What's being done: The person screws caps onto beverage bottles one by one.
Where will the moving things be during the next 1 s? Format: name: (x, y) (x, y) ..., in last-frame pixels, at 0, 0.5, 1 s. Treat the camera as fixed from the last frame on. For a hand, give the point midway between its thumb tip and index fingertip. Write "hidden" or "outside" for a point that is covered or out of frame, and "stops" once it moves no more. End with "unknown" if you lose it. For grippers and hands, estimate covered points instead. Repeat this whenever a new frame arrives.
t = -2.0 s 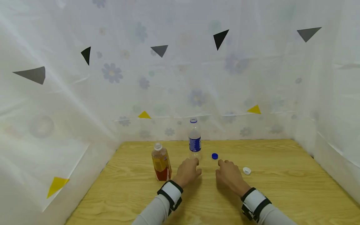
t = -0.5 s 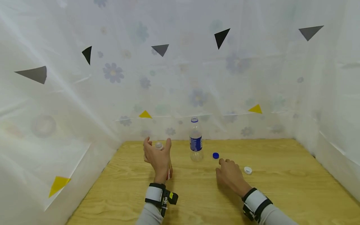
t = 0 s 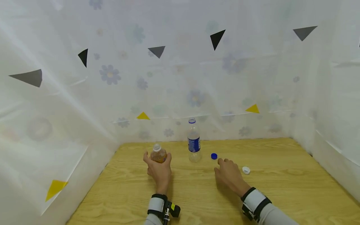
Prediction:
amber tea bottle with red and yellow label: (160, 162) (161, 161) (174, 154)
left hand: (160, 152) (165, 151) (178, 144)

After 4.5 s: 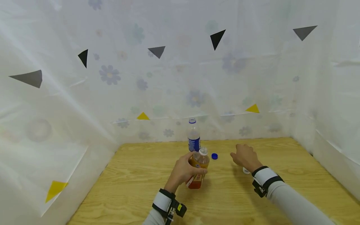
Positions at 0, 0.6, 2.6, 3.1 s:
right hand: (236, 152) (244, 170) unknown

